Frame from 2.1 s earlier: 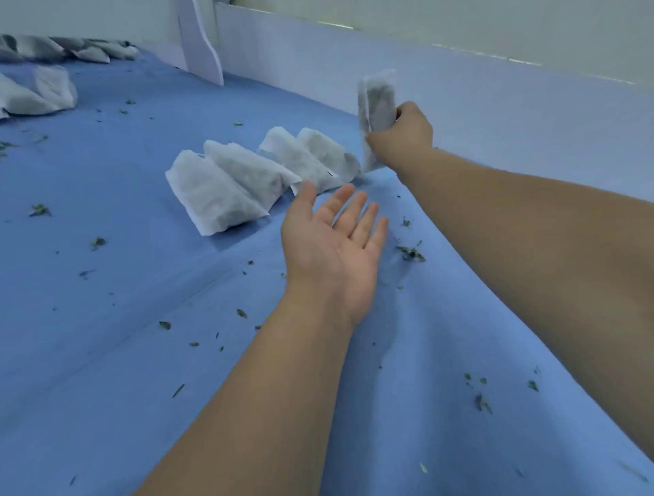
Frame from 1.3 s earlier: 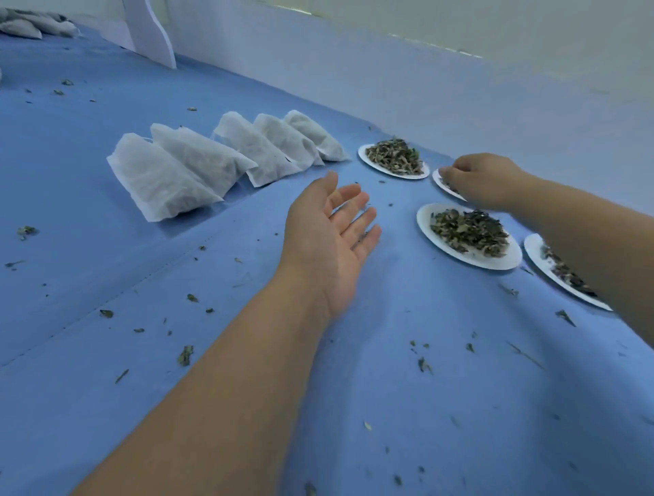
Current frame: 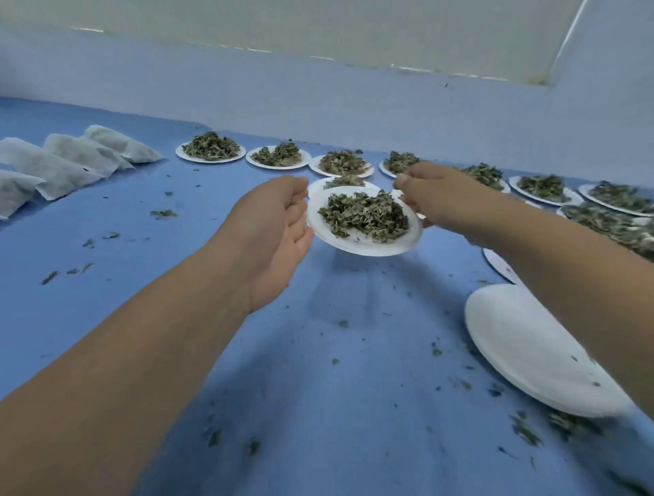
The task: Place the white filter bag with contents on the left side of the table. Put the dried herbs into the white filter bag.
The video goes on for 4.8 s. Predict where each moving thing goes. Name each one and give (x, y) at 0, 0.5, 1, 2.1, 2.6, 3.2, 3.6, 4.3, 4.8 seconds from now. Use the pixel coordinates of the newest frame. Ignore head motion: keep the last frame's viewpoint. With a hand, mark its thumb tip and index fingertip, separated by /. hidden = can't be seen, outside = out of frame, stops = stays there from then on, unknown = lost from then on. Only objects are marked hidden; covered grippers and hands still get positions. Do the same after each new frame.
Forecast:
white paper plate: (364, 220) (573, 339) (587, 359) stops
pile of dried herbs: (364, 215) (571, 330) outside stops
white drawstring filter bag: hidden hidden hidden outside outside outside outside (460, 280) (471, 250)
left hand: (307, 181)/(304, 190) (505, 292)/(479, 282) outside/(614, 250) outside outside outside outside (482, 204)/(468, 227) (478, 311)/(499, 240)
right hand: (397, 173)/(396, 193) (617, 291)/(604, 308) outside outside outside outside outside (509, 232)/(481, 211) (486, 248)/(482, 254)

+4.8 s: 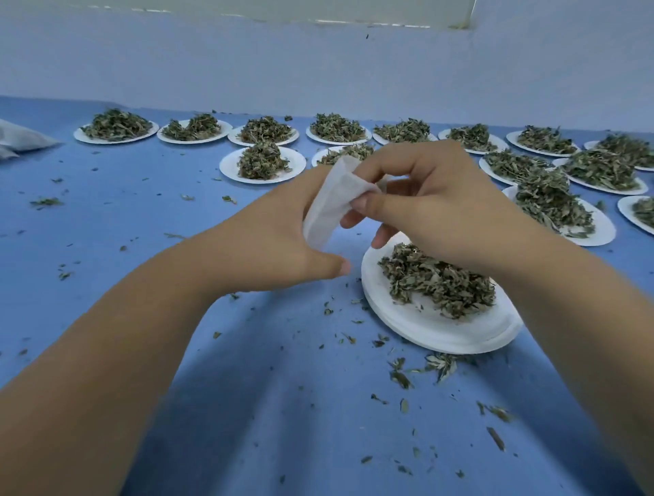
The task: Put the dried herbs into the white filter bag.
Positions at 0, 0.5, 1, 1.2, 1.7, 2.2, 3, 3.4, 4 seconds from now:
pile of dried herbs: (437, 279) (437, 279) (428, 277) (425, 270) (447, 244) (451, 237) (447, 286) (443, 275) (447, 280)
white drawstring filter bag: (333, 201) (357, 229) (354, 240) (356, 245) (376, 250) (398, 244) (402, 257) (393, 246) (410, 259)
left hand: (354, 264)/(370, 188) (343, 252)/(366, 214) (323, 262)/(350, 229) (316, 264)/(350, 230) (332, 262)/(356, 227) (384, 261)/(399, 221) (382, 268)/(391, 241) (376, 263)/(391, 226) (379, 265)/(397, 235)
right hand: (355, 198)/(348, 205) (346, 262)/(351, 270) (408, 300)/(395, 244) (405, 286)/(395, 246) (408, 256)/(408, 235) (402, 247)/(399, 231) (417, 249)/(427, 241) (415, 284)/(406, 239) (431, 252)/(422, 234)

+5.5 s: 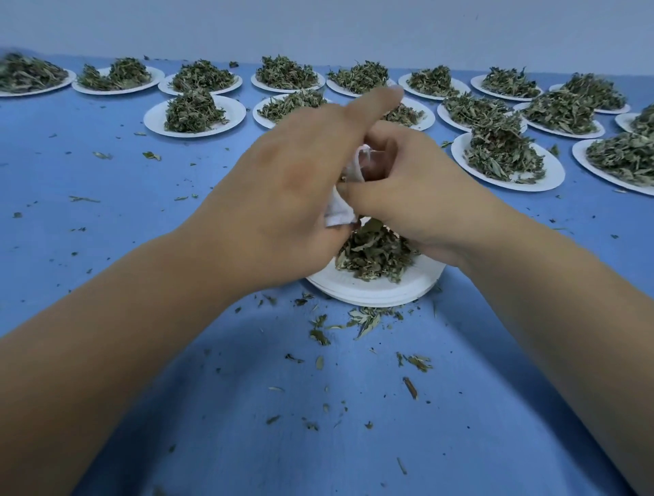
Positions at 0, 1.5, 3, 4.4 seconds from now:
pile of dried herbs: (374, 248) (361, 242) (357, 268) (359, 140)
white drawstring filter bag: (342, 199) (302, 195) (292, 169) (325, 180)
left hand: (350, 211)/(365, 119) (302, 211)/(285, 204) (287, 181)/(277, 169) (332, 196)/(306, 194)
right hand: (341, 200)/(334, 174) (349, 241)/(344, 206) (329, 265)/(341, 260) (366, 131)/(358, 132)

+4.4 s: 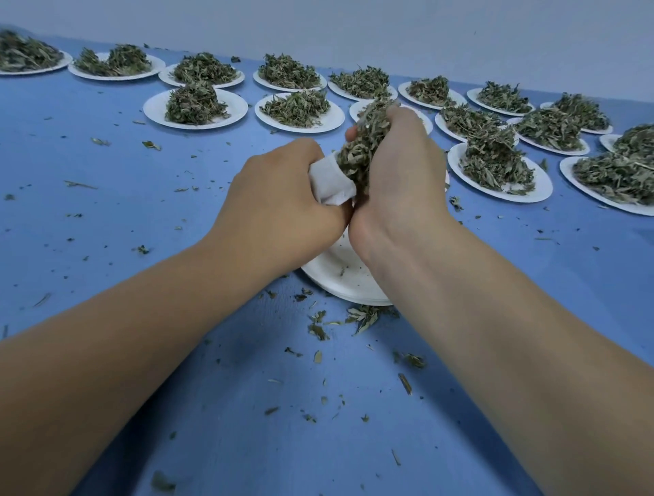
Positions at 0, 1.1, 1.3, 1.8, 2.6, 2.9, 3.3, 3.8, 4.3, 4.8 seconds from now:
pile of dried herbs: (365, 143) (372, 221) (367, 220) (373, 205) (360, 257) stops
white drawstring filter bag: (331, 180) (332, 195) (330, 199) (342, 205) (343, 208) (328, 201) (347, 205) (333, 198) (307, 189) (290, 177)
left hand: (337, 196)/(312, 192) (331, 211)/(325, 187) (327, 217)/(319, 197) (332, 220)/(324, 200) (330, 219)/(327, 203) (321, 209)/(316, 197) (331, 214)/(331, 202) (336, 201)/(327, 178) (314, 206)/(307, 182) (291, 195)/(282, 187)
right hand: (371, 134)/(364, 135) (337, 195)/(347, 184) (336, 194)/(330, 187) (345, 206)/(367, 182) (357, 218)/(340, 207) (353, 215)/(332, 202) (348, 211)/(362, 205) (352, 207)/(358, 195) (333, 261)/(337, 236) (322, 250)/(324, 246)

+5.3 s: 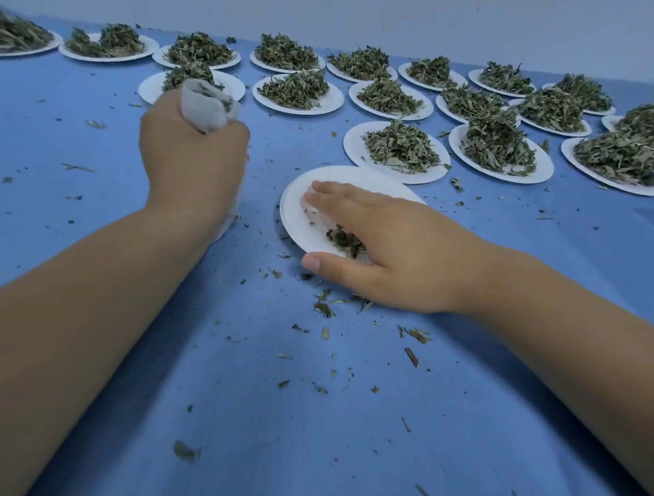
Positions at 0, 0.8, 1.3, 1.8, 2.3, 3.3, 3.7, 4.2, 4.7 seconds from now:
pile of dried herbs: (346, 241) (363, 247) (374, 191) (386, 131) (333, 134) (299, 100) (293, 102) (300, 113) (328, 155)
white drawstring filter bag: (208, 110) (313, 174) (320, 176) (319, 162) (307, 152) (291, 134) (278, 133) (288, 140) (317, 170)
left hand: (234, 133)/(225, 132) (313, 188)/(314, 175) (319, 196)/(319, 181) (330, 177)/(312, 174) (316, 167)/(298, 165) (319, 150)/(305, 144) (319, 150)/(315, 139) (326, 160)/(311, 161) (346, 187)/(337, 162)
right hand: (309, 252)/(306, 188) (333, 237)/(358, 246) (347, 201)/(397, 239) (399, 59)/(410, 85) (372, 35)/(325, 72) (340, 11)/(263, 69) (325, 113)/(288, 89) (341, 116)/(325, 117) (341, 142)/(334, 131)

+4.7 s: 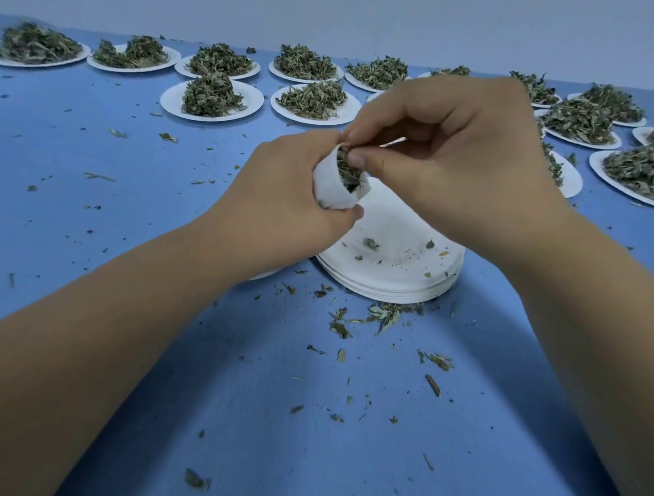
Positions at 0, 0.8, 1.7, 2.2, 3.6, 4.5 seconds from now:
pile of dried herbs: (348, 170) (331, 168) hidden hidden hidden hidden
white drawstring filter bag: (335, 184) (328, 180) (317, 169) (335, 192) (351, 205) (314, 174)
left hand: (365, 202)/(356, 177) (355, 192)/(349, 159) (339, 171)/(336, 147) (334, 212)/(340, 170) (348, 215)/(340, 196) (327, 183)/(307, 185)
right hand: (362, 157)/(355, 146) (399, 179)/(352, 161) (366, 220)/(365, 227) (348, 285)/(348, 276) (383, 318)/(347, 301) (342, 138)/(333, 133)

